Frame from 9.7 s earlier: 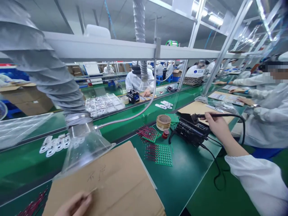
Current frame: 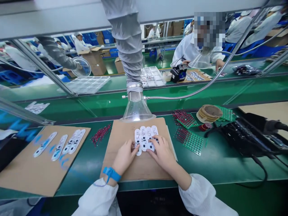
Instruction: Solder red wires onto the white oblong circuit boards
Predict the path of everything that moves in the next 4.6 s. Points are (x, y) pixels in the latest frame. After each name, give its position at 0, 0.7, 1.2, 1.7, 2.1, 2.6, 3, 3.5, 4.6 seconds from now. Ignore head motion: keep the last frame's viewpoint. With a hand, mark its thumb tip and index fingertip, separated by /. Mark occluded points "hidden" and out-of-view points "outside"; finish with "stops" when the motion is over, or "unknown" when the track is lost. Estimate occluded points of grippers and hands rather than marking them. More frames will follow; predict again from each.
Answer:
black soldering iron: (274, 125) (274, 125) outside (265, 143) (180, 142) (177, 142) (175, 143) (177, 142) (173, 142)
thin solder wire: (123, 154) (146, 158) (125, 150) stops
left hand: (138, 145)/(135, 147) (141, 155)/(140, 159) (136, 130)/(135, 131) stops
right hand: (148, 149)/(148, 142) (167, 160)/(171, 170) outside (279, 149)/(262, 133) (172, 136)/(176, 134) (174, 138)/(174, 141) (171, 139)/(172, 141) (174, 137)/(174, 141) (169, 139)/(170, 141)

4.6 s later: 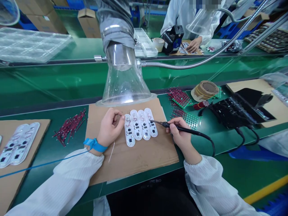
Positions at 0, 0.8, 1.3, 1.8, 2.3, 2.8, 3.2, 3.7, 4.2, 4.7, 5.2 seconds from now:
black soldering iron: (177, 127) (172, 128) (171, 128) (170, 129) (167, 128) (163, 128) (164, 127) (160, 128) (163, 130) (156, 133) (157, 133)
thin solder wire: (113, 146) (113, 147) (113, 147) (113, 147) (109, 144) (109, 145) (108, 144) (109, 144) (104, 142) stops
left hand: (122, 116)/(122, 117) (123, 117)/(122, 118) (122, 117)/(121, 119) (123, 118)/(123, 120) (117, 115)/(117, 116) (119, 116)/(119, 117) (116, 115)/(116, 117) (119, 116)/(119, 118) (114, 116)/(113, 117) stops
right hand: (170, 123)/(169, 124) (166, 123)/(165, 125) (167, 123)/(165, 126) (162, 125)/(162, 126) (161, 123)/(159, 125) (156, 124)/(155, 125) (158, 123)/(156, 125) (153, 125)/(152, 125) (158, 125)/(156, 127) (149, 129)/(148, 129) (151, 130)/(149, 129)

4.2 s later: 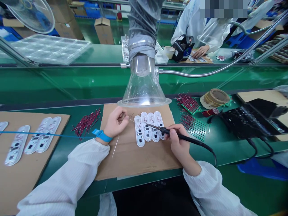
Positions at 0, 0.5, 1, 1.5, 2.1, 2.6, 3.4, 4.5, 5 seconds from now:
black soldering iron: (175, 134) (167, 136) (168, 136) (163, 137) (182, 136) (196, 154) (195, 154) (192, 154) (191, 155)
thin solder wire: (117, 140) (118, 141) (117, 140) (118, 141) (120, 143) (131, 159) (133, 161) (133, 161) (131, 159)
left hand: (127, 117)/(126, 118) (128, 118)/(128, 120) (128, 118)/(126, 120) (129, 120)/(127, 121) (130, 119)/(130, 120) (150, 137)/(150, 140) (152, 136)/(152, 139) (151, 136)/(151, 140) (147, 135)/(149, 138)
right hand: (169, 129)/(166, 130) (159, 132)/(158, 132) (161, 133)/(159, 132) (156, 135)/(155, 133) (178, 133)/(175, 130) (189, 148)/(189, 148) (188, 147)/(186, 148) (185, 148)/(183, 148) (186, 149)/(182, 149)

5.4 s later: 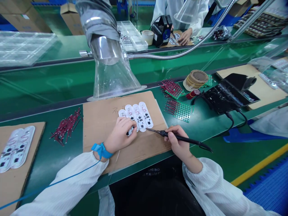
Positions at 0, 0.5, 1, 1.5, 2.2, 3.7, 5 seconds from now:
black soldering iron: (175, 136) (173, 136) (171, 137) (174, 135) (167, 135) (163, 136) (160, 138)
thin solder wire: (119, 152) (119, 152) (119, 153) (117, 152) (108, 152) (108, 152) (103, 153)
left hand: (135, 126)/(135, 130) (134, 126)/(135, 131) (134, 127)/(135, 131) (130, 125)/(131, 129) (126, 128)/(125, 129) (126, 129)/(125, 131) (120, 135)/(119, 136)
right hand: (168, 132)/(167, 133) (167, 132)/(165, 133) (165, 134)/(163, 134) (167, 132)/(166, 132) (160, 131)/(159, 132) (155, 134)/(154, 133) (153, 134)/(151, 136)

